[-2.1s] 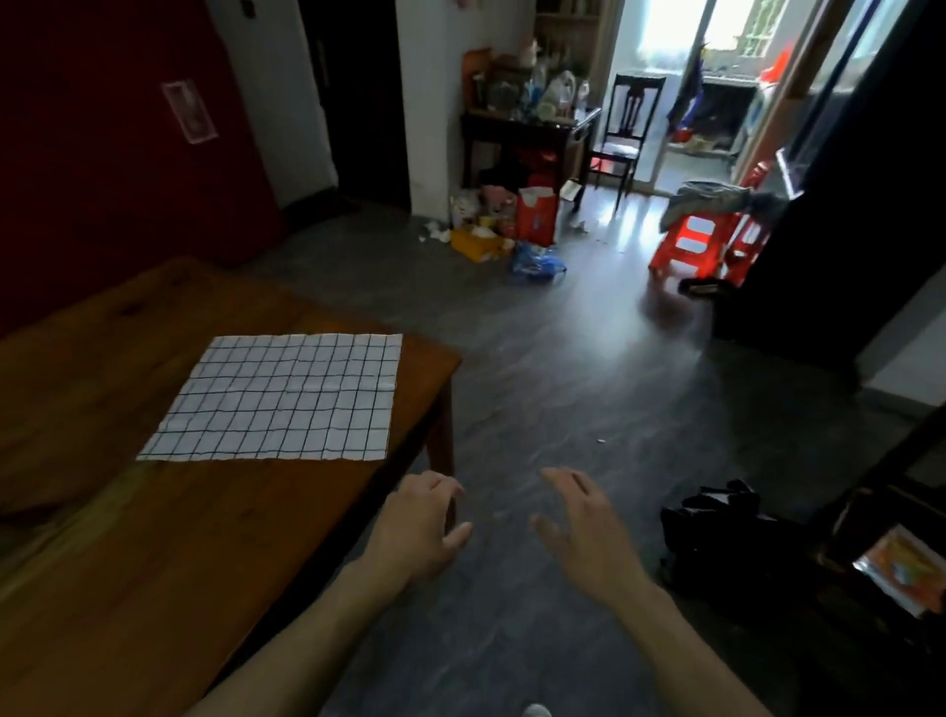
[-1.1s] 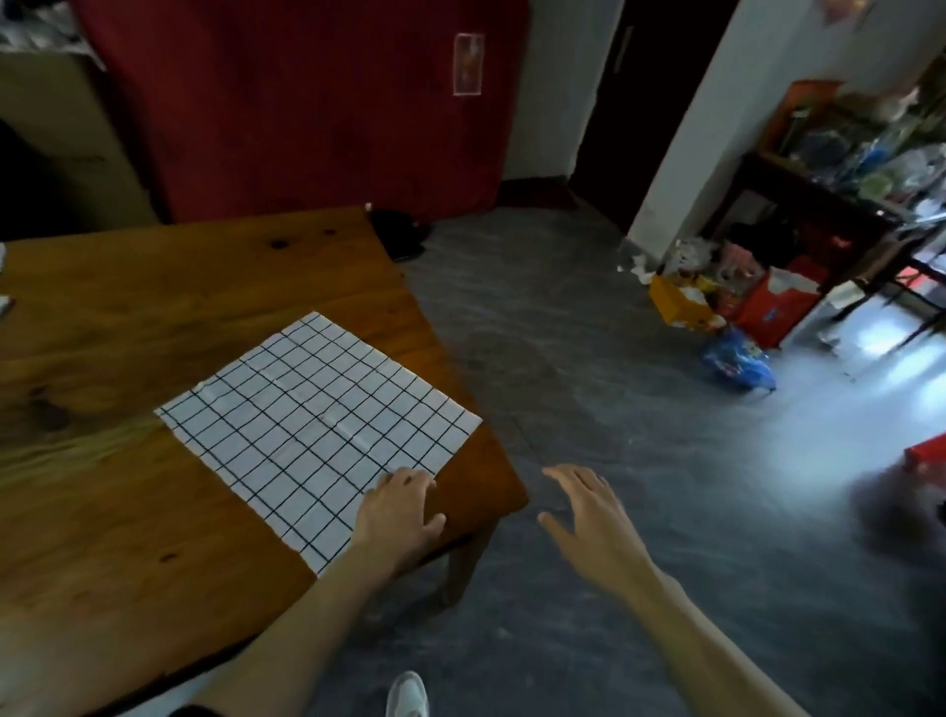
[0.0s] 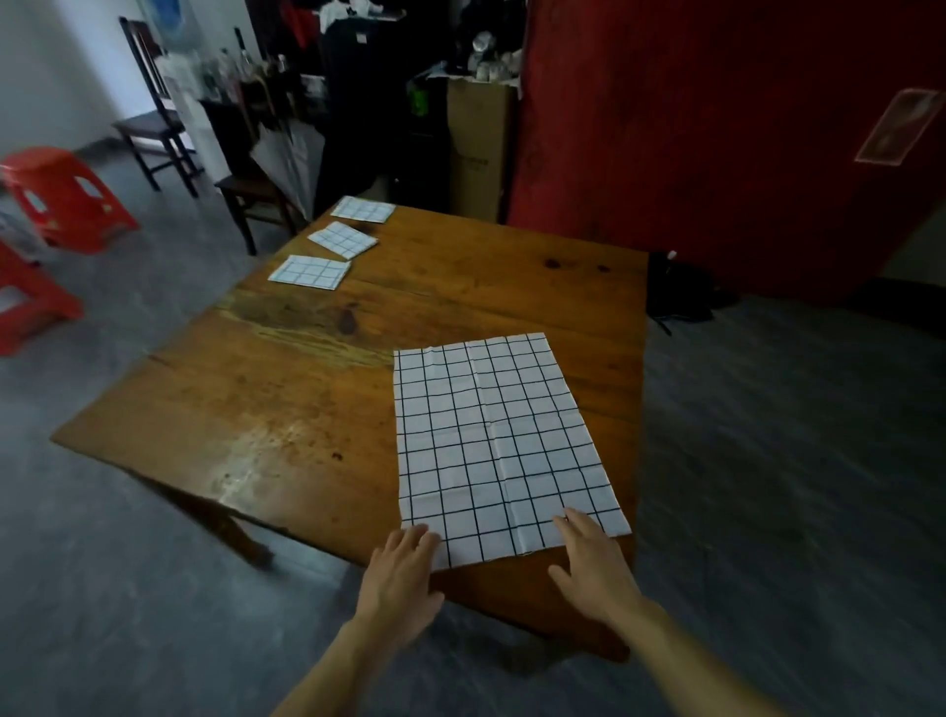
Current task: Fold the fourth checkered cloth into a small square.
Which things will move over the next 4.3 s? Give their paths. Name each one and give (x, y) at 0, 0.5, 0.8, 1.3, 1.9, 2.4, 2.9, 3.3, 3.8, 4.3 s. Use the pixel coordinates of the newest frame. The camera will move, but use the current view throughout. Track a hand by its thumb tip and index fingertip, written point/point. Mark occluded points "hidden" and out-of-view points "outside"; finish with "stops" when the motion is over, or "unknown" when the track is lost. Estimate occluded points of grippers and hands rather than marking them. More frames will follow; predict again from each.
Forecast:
white checkered cloth: (495, 439) (494, 447) (498, 457) (476, 448) (478, 434) (471, 432) (483, 423) (481, 432) stops
left hand: (445, 584)/(446, 530) (412, 623)/(433, 577) (416, 583)/(417, 581) (383, 519)/(382, 522) (377, 451)/(375, 452) (374, 384)/(373, 389) (397, 349)/(392, 352) (396, 360)/(398, 351) (440, 412)/(447, 390) (447, 464)/(455, 444)
right hand: (547, 558)/(555, 504) (541, 584)/(548, 528) (536, 616)/(550, 549) (566, 555)/(553, 557) (575, 482)/(571, 487) (542, 382)/(537, 385) (543, 349)/(540, 355) (529, 348)/(529, 341) (479, 424)/(488, 396) (491, 460)/(497, 421)

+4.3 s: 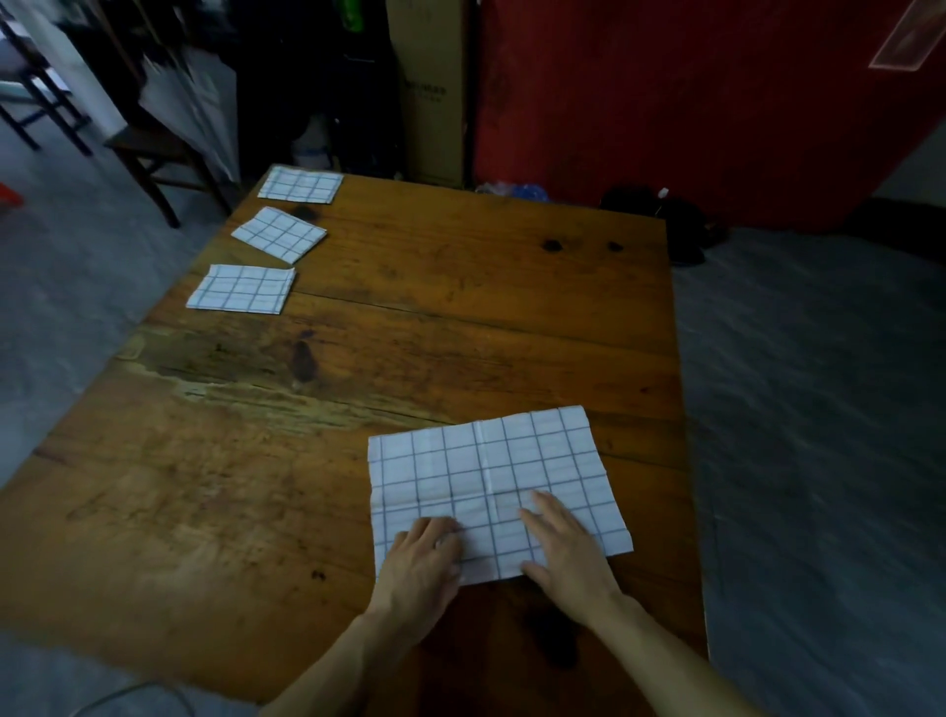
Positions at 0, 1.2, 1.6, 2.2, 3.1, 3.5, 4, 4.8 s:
white checkered cloth: (491, 492) (493, 501) (491, 500) (513, 508) (500, 587) (398, 714) outside (468, 676)
left hand: (466, 576)/(471, 543) (414, 588)/(422, 554) (418, 581)/(427, 554) (474, 606)/(464, 599) (412, 605)/(416, 602) (302, 677)/(327, 640) outside (409, 530)/(393, 536)
right hand: (519, 557)/(520, 497) (565, 557)/(561, 517) (551, 562)/(552, 518) (505, 608)/(504, 543) (553, 599)/(531, 574) outside/(466, 683) outside (577, 579)/(559, 587)

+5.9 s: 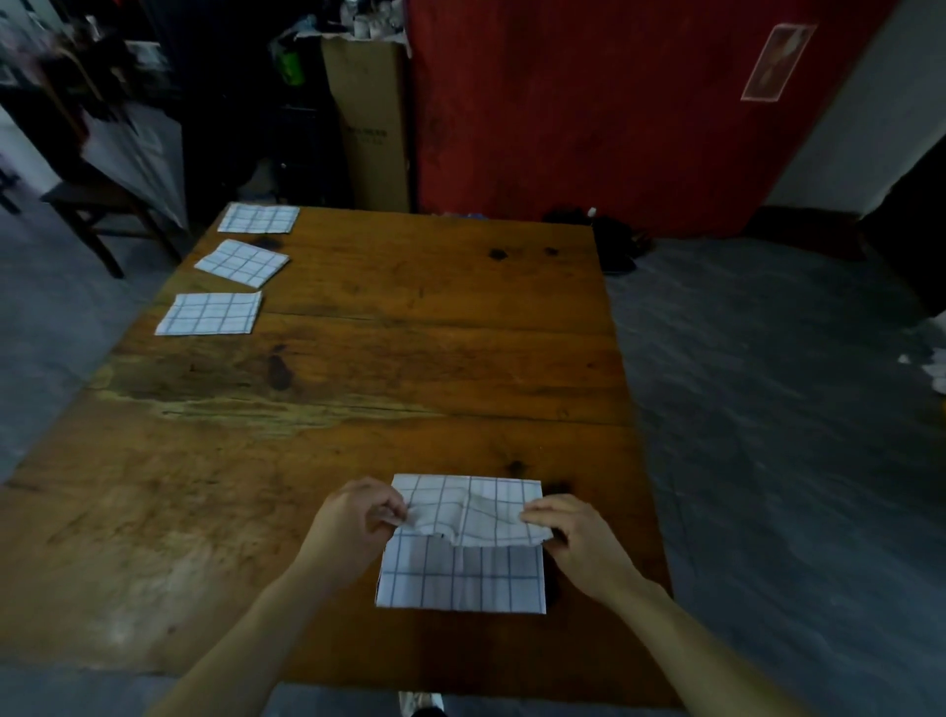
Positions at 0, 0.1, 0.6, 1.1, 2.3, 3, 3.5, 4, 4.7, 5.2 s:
white checkered cloth: (464, 543) (464, 547) (460, 543) (459, 542) (452, 542) (465, 547) (458, 538) (431, 506) (441, 494) (435, 515)
left hand: (387, 528)/(406, 518) (393, 545)/(407, 535) (394, 523)/(405, 509) (444, 511)/(456, 469) (441, 515)/(449, 479) (430, 502)/(446, 465) (454, 477)/(459, 454) (418, 447)/(418, 447) (397, 470)/(402, 450) (387, 489)/(390, 478)
right hand: (544, 536)/(521, 508) (543, 542)/(520, 514) (526, 516)/(516, 490) (477, 512)/(484, 475) (465, 505)/(462, 471) (519, 505)/(517, 472) (494, 476)/(494, 473) (490, 489)/(489, 477) (481, 452)/(478, 447) (476, 502)/(468, 491)

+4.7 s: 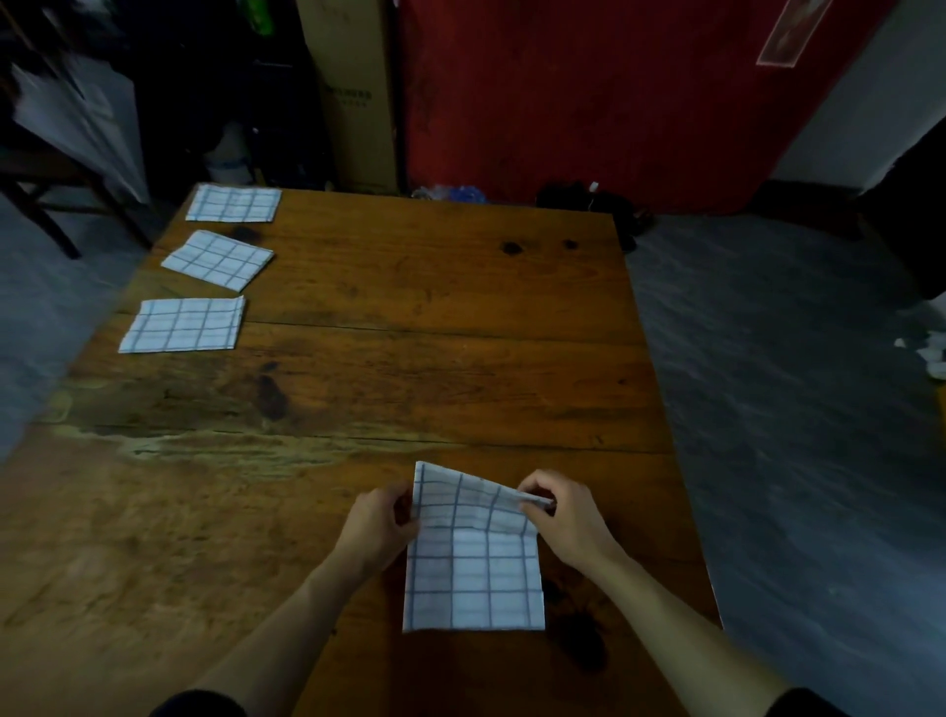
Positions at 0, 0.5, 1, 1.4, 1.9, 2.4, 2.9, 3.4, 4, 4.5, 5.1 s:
white checkered cloth: (473, 553) (469, 583) (469, 581) (462, 581) (467, 581) (472, 582) (471, 579) (485, 535) (484, 567) outside outside
left hand: (419, 521)/(423, 496) (410, 547)/(413, 537) (412, 550)/(424, 529) (450, 595)/(462, 528) (427, 589)/(431, 529) (428, 571)/(433, 509) (433, 571)/(445, 512) (440, 504)/(441, 498) (406, 557)/(409, 551) outside outside
right hand: (517, 504)/(515, 499) (515, 566)/(509, 557) (535, 604)/(490, 557) (464, 590)/(463, 525) (503, 588)/(503, 526) (513, 552)/(507, 506) (499, 539)/(501, 540) (522, 514)/(522, 508) (532, 551)/(530, 553) outside outside

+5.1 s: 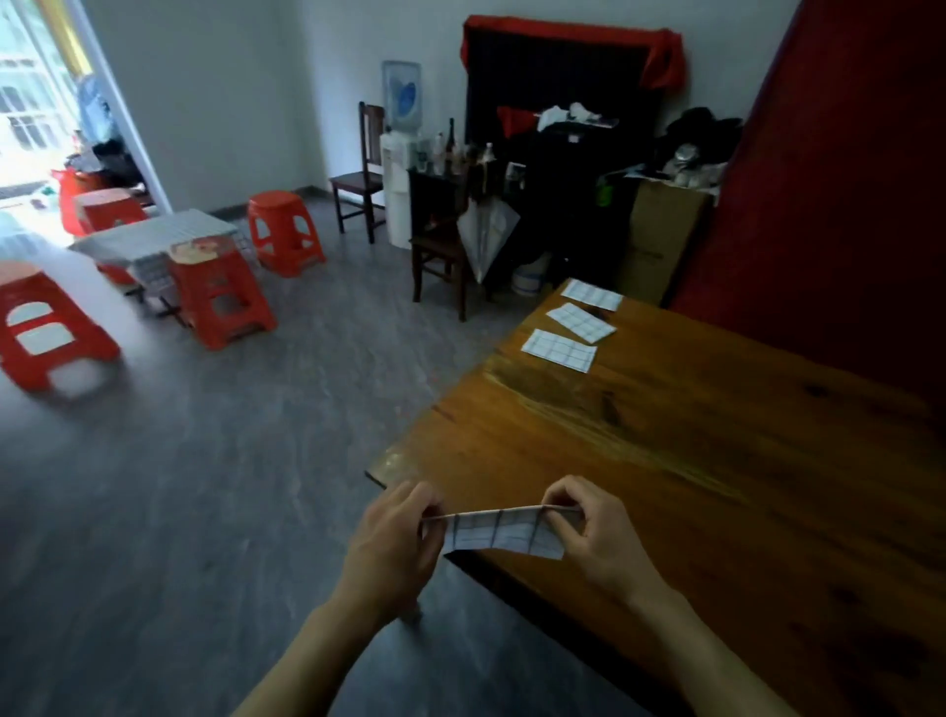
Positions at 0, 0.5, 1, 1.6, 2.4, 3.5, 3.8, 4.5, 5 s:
white checkered cloth: (500, 531) (342, 449) (311, 332) (336, 278) (471, 279) (546, 301) (542, 317) (536, 365) (534, 372)
left hand: (439, 521)/(440, 524) (295, 453)/(286, 453) (272, 327)/(266, 325) (318, 272)/(310, 270) (465, 260)/(460, 254) (560, 289)/(559, 287) (575, 304)/(571, 307) (568, 362)/(581, 359) (552, 360)/(576, 367)
right hand: (544, 517)/(542, 514) (386, 427)/(381, 424) (349, 327)/(348, 324) (367, 278)/(362, 274) (494, 295)/(495, 294) (556, 309)/(555, 305) (554, 327)/(554, 327) (540, 381)/(543, 383) (530, 383)/(539, 393)

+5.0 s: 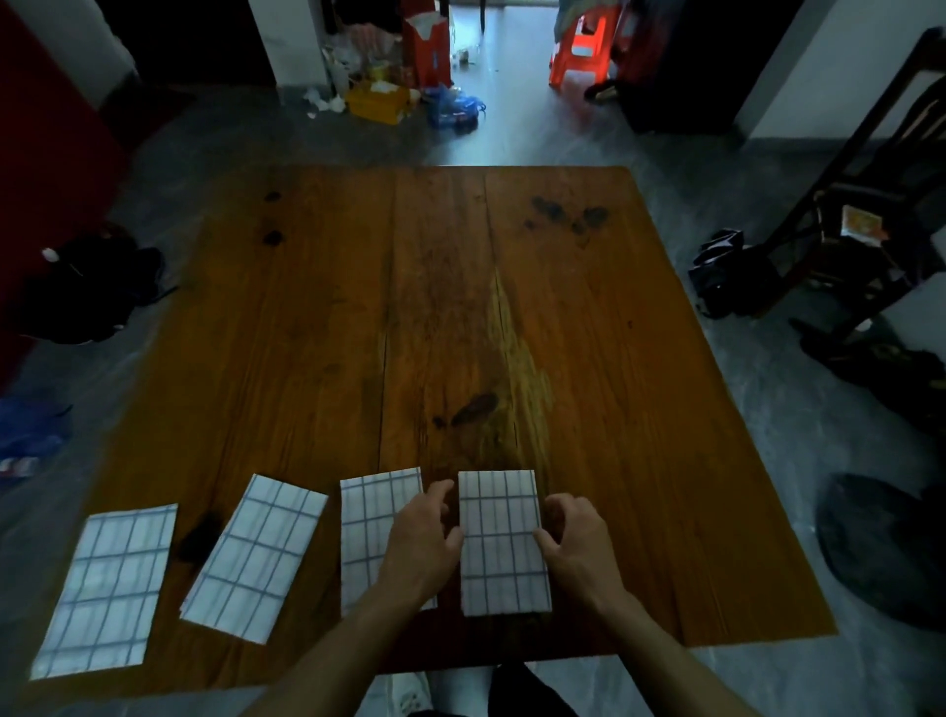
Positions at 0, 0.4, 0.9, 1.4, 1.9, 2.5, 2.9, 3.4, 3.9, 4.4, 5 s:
white checkered cloth: (383, 538) (383, 538) (383, 538) (383, 538) (383, 538) (383, 538) (385, 542) (399, 541) (409, 542) (414, 541) (417, 538)
left hand: (463, 525)/(451, 479) (480, 552)/(470, 524) (499, 554)/(486, 523) (503, 558)/(487, 529) (485, 549)/(474, 517) (377, 542)/(369, 508) (361, 552)/(352, 511) (380, 541)/(364, 506) (389, 549)/(376, 514) (397, 550)/(385, 517) (395, 556)/(382, 524)
right hand: (534, 529)/(542, 502) (531, 552)/(539, 527) (539, 554)/(552, 528) (536, 552)/(549, 522) (529, 551)/(541, 521) (430, 540)/(438, 503) (404, 553)/(418, 514) (406, 559)/(426, 520) (412, 560)/(436, 517) (414, 560)/(435, 523) (411, 568)/(437, 527)

